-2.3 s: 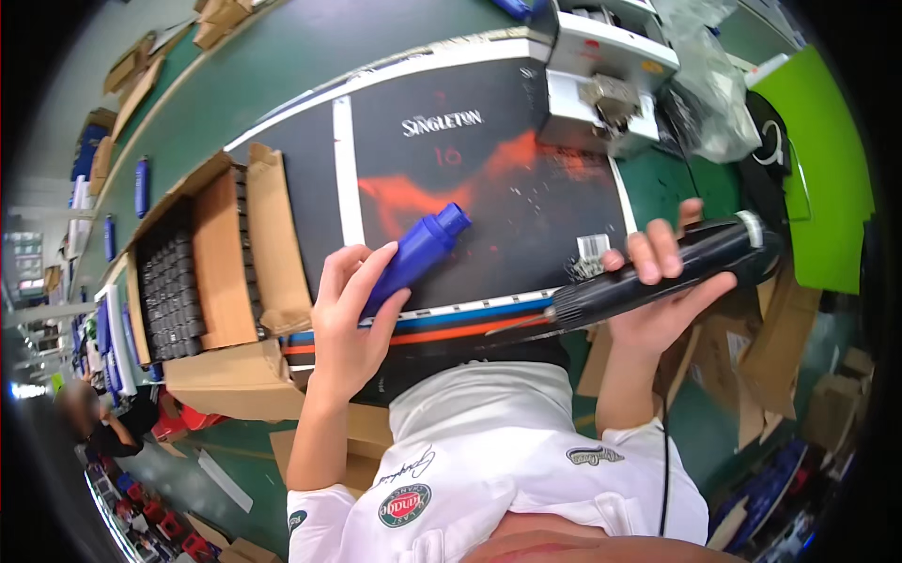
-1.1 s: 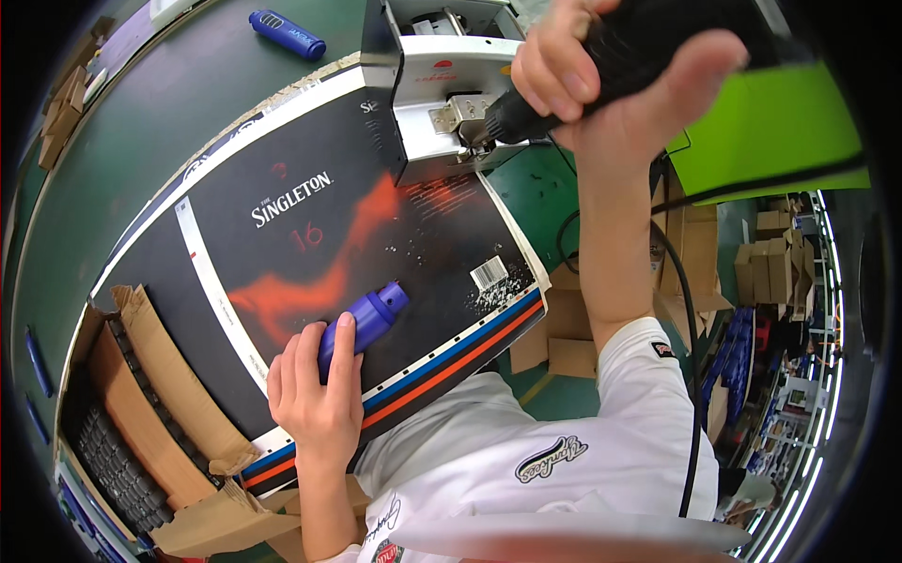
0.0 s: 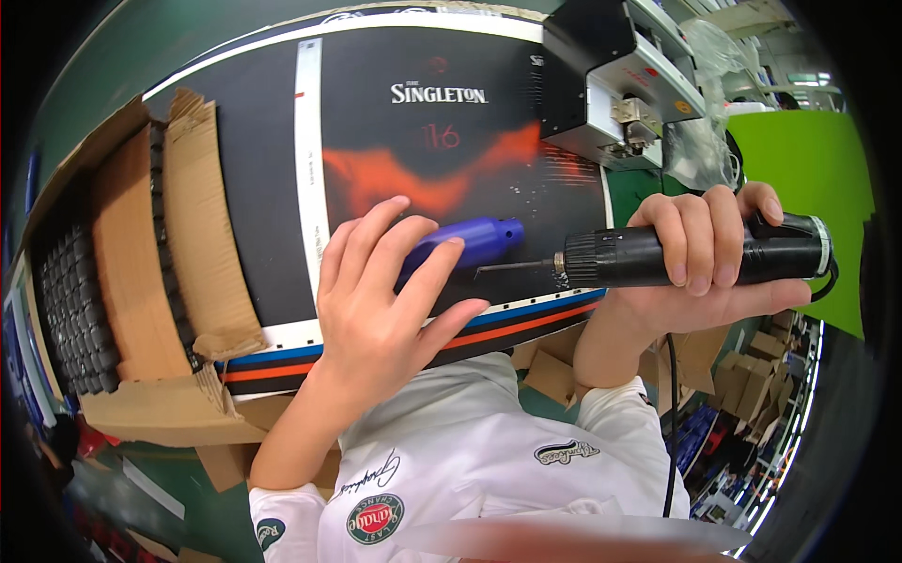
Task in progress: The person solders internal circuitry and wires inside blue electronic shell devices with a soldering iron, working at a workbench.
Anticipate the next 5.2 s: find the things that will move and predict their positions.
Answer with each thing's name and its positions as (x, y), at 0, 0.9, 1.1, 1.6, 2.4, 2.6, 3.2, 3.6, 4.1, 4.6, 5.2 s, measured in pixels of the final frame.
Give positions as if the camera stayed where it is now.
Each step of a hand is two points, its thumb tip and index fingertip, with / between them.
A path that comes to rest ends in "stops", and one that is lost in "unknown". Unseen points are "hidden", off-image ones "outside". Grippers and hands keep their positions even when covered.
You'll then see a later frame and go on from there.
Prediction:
black electric screwdriver: (691, 253) (636, 218) (638, 220) (671, 221) (719, 291) (713, 293) (699, 316) (715, 311) (520, 285) (557, 259) (635, 269)
blue device shell: (444, 246) (416, 233) (416, 233) (409, 165) (442, 253) (441, 253) (439, 254) (436, 248) (396, 255) (465, 202) (511, 255)
black round end cap: hidden hidden hidden hidden hidden hidden hidden hidden hidden (110, 381) (322, 312)
left hand: (464, 297)/(448, 244) (461, 300)/(461, 284) (467, 303)/(462, 288) (410, 202)/(387, 151) (450, 272)/(463, 235) (454, 271)/(464, 235) (456, 270)/(464, 235) (450, 273)/(458, 228) (399, 384)/(319, 274) (130, 377)/(100, 367) (325, 342)/(310, 276)
right hand: (796, 311)/(778, 209) (736, 211)/(705, 166) (735, 211)/(703, 166) (762, 226)/(736, 183) (781, 413)/(798, 275) (764, 429)/(784, 279) (697, 467)/(709, 324) (728, 447)/(760, 310) (520, 275)/(501, 233) (560, 242)/(549, 190) (611, 272)/(622, 225)

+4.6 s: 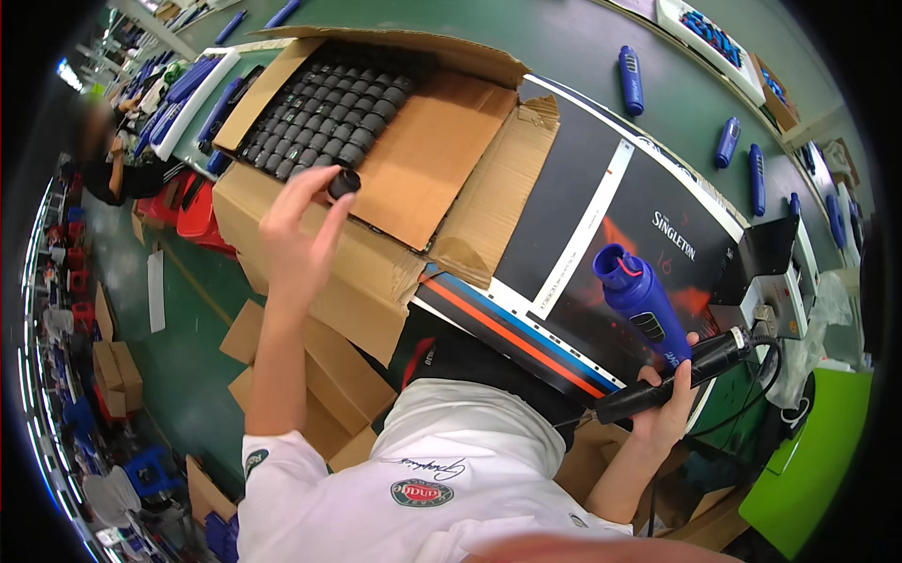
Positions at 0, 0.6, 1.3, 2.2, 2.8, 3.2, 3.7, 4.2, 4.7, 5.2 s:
black electric screwdriver: (674, 377) (714, 409) (720, 408) (776, 380) (734, 276) (777, 353) (699, 369) (705, 369) stops
blue device shell: (645, 307) (654, 356) (659, 356) (696, 321) (673, 268) (648, 246) (669, 70) (650, 63) stops
blue device shell: (631, 80) (631, 80) (631, 80) (631, 80) (631, 80) (631, 80) (631, 80) (642, 58) (647, 46) (647, 58)
blue device shell: (727, 142) (727, 142) (727, 142) (727, 142) (727, 142) (727, 142) (727, 142) (727, 142) (727, 142) (724, 103)
black round end cap: (342, 183) (569, 290) (589, 306) (598, 278) hidden hidden hidden (650, 39) stops
left hand: (348, 201)/(336, 168) (568, 305)/(595, 265) (578, 321)/(615, 283) (592, 300)/(622, 272) (668, 299)/(683, 273) (664, 271)/(674, 260) (657, 77)/(682, 68) (554, 22)/(557, 11) (637, 71)/(630, 65) (659, 87)/(626, 63)
right hand: (684, 364)/(693, 332) (702, 400)/(721, 379) (707, 400)/(727, 380) (737, 344)/(771, 331) (676, 293)/(724, 257) (772, 324)/(778, 307) (724, 363)/(720, 338) (722, 369)/(712, 347) stops

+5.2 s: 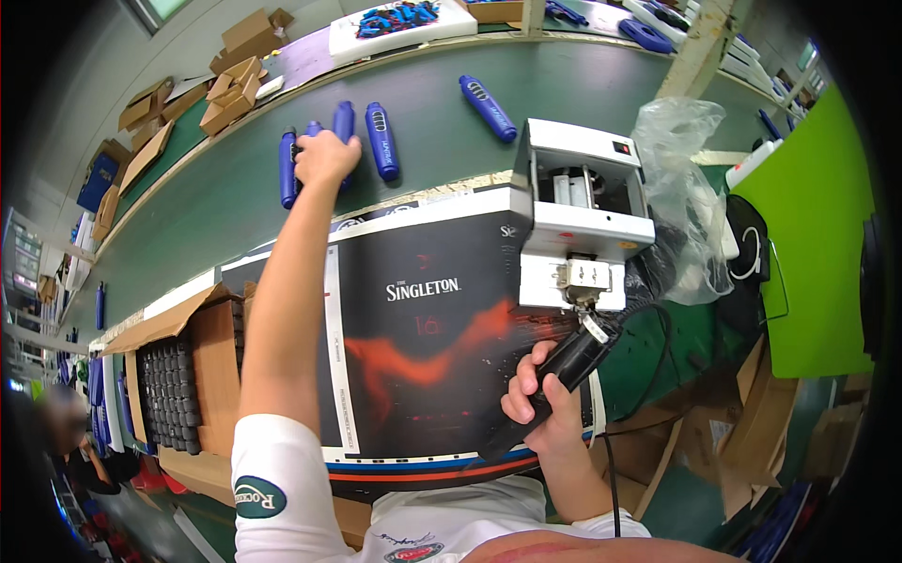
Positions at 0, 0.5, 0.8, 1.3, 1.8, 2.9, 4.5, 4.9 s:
black electric screwdriver: (552, 380) (558, 384) (552, 388) (561, 381) (558, 382) (688, 383) (716, 311) (705, 274)
blue device shell: (313, 135) (438, 199) (464, 289) (467, 257) stops
blue device shell: (344, 132) (472, 229) (496, 269) (497, 257) stops
blue device shell: (382, 141) (382, 141) (382, 141) (423, 96) (395, 150) (417, 432) (424, 418) (426, 419)
blue device shell: (488, 108) (488, 108) (488, 108) (488, 108) (431, 157) (437, 265) stops
left hand: (357, 136)/(322, 143) (472, 249)/(446, 209) (489, 220)/(466, 179) (446, 115)/(433, 119) (409, 173)/(383, 173) (417, 421)/(440, 404) (433, 427)/(441, 407) (432, 426)/(441, 407)
right hand: (554, 378)/(542, 355) (556, 383)/(541, 359) (556, 382)/(540, 359) (559, 387)/(547, 360) (544, 391)/(532, 365) (757, 380)/(732, 339) (785, 295)/(730, 258) (705, 201)/(683, 215)

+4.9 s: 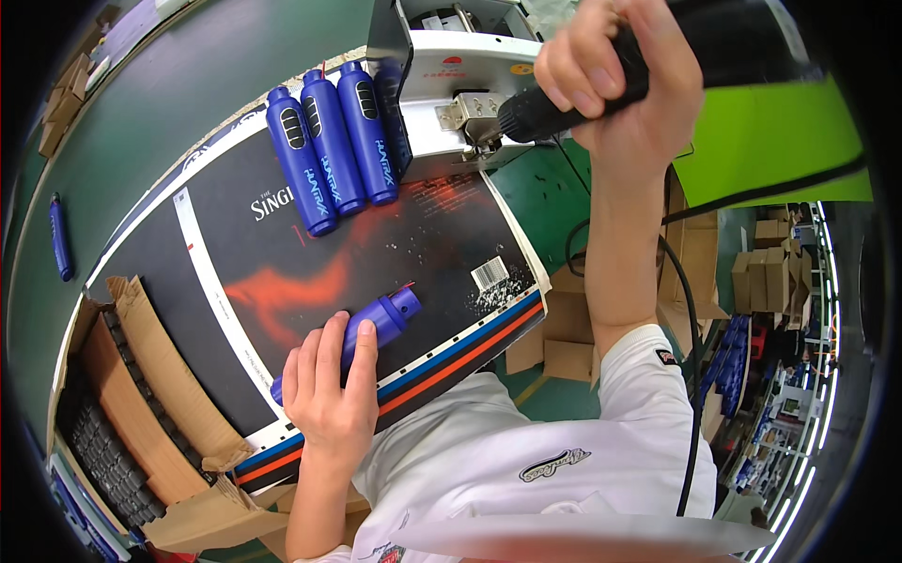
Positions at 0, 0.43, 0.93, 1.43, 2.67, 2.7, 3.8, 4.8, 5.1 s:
black electric screwdriver: (648, 59) (634, 176) (556, 351) (508, 384) (445, 307) (440, 303) (565, 291) (617, 312) (537, 260)
blue device shell: (352, 339) (349, 342) (342, 347) (344, 345) (321, 328) (315, 330) (425, 317) (431, 327) (323, 386)
black round end cap: hidden hidden hidden hidden hidden hidden (247, 477) (268, 481) (296, 387)
left hand: (362, 352)/(362, 323) (365, 350)/(365, 319) (366, 352)/(368, 314) (367, 354)/(369, 314) (139, 474)/(118, 477) (142, 476)/(122, 479) (287, 444)/(249, 409) (300, 440)/(276, 401) (324, 358)/(307, 328)
right hand: outside/(609, 2) (743, 146)/(674, 96) (637, 457)/(609, 348) (510, 487)/(511, 396) (420, 293)/(401, 248) (415, 294)/(399, 246) (533, 314)/(538, 233) (551, 349)/(579, 243) (389, 348)/(387, 223)

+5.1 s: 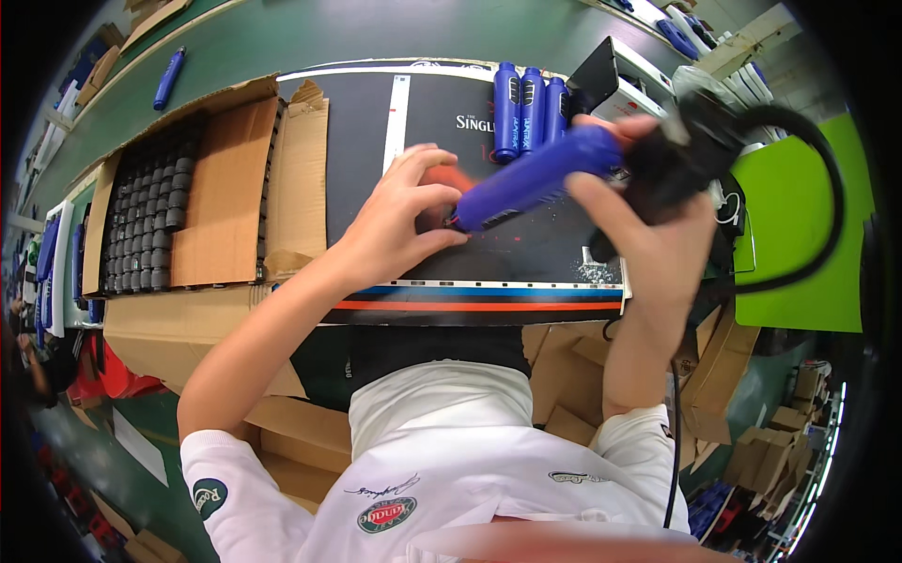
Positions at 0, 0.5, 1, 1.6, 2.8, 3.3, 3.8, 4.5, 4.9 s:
black electric screwdriver: (669, 162) (547, 126) (676, 189) (621, 245) (654, 253) (722, 238) (737, 158) (694, 197) (662, 198)
blue device shell: (536, 180) (457, 154) (405, 151) (395, 35) (309, 38) stops
blue device shell: (506, 111) (506, 111) (506, 111) (506, 111) (493, 209) (501, 230) (496, 232) (488, 237) (483, 239)
black round end cap: (451, 220) hidden hidden hidden (508, 2) (508, 2) (508, 2) hidden hidden
left hand: (455, 238)/(462, 206) (510, 193)/(511, 137) (494, 174)/(510, 150) (419, 36)/(441, 14) (466, 238)/(491, 200) (491, 252)/(512, 214) (496, 252)/(509, 217) stops
right hand: (579, 187)/(614, 126) (503, 175)/(534, 108) (660, 156)/(659, 145) (646, 219)/(636, 210) (703, 246)/(684, 220) (780, 252)/(760, 208) (768, 146)/(746, 128) (772, 224)/(729, 157) (719, 247)/(679, 176)

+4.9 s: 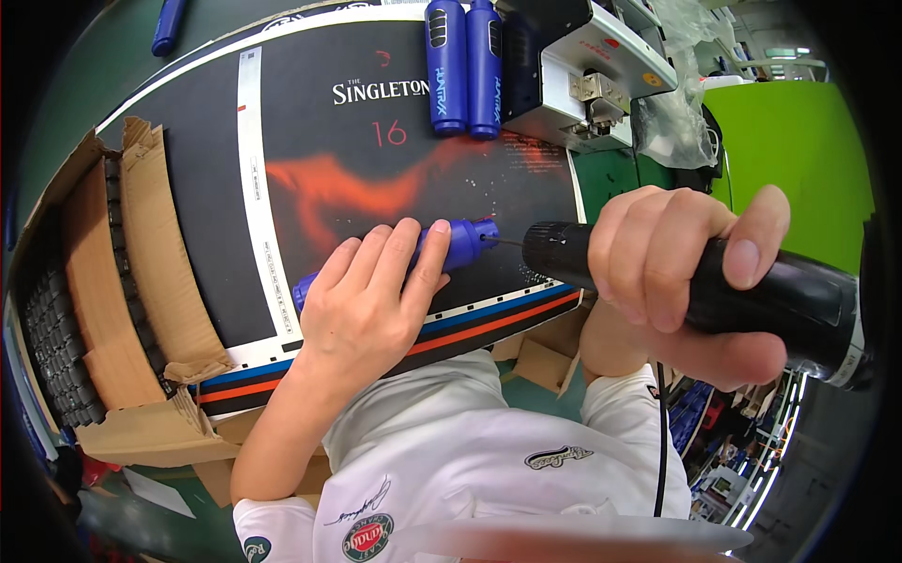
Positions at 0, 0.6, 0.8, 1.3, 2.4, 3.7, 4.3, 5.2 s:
black electric screwdriver: (698, 286) (694, 323) (705, 299) (510, 271) (551, 254) (720, 254) (623, 143) (592, 226)
blue device shell: (402, 259) (406, 258) (404, 255) (347, 264) (425, 224) (513, 226) (376, 170) (282, 135)
black round end cap: hidden hidden hidden hidden (113, 371) (364, 259) (364, 253) (364, 245)
left hand: (431, 271)/(438, 226) (435, 272)/(442, 227) (427, 270)/(433, 224) (347, 389)/(240, 287) (117, 394)/(91, 350) (374, 284)/(374, 238) (446, 206)/(446, 154) (322, 65)/(307, 87)
right hand: (756, 403)/(739, 266) (651, 449)/(670, 320) (745, 411)/(737, 291) (516, 245)/(465, 205) (549, 247)/(531, 185) (610, 267)/(659, 166) (490, 244)/(528, 115) (637, 191)/(622, 171)

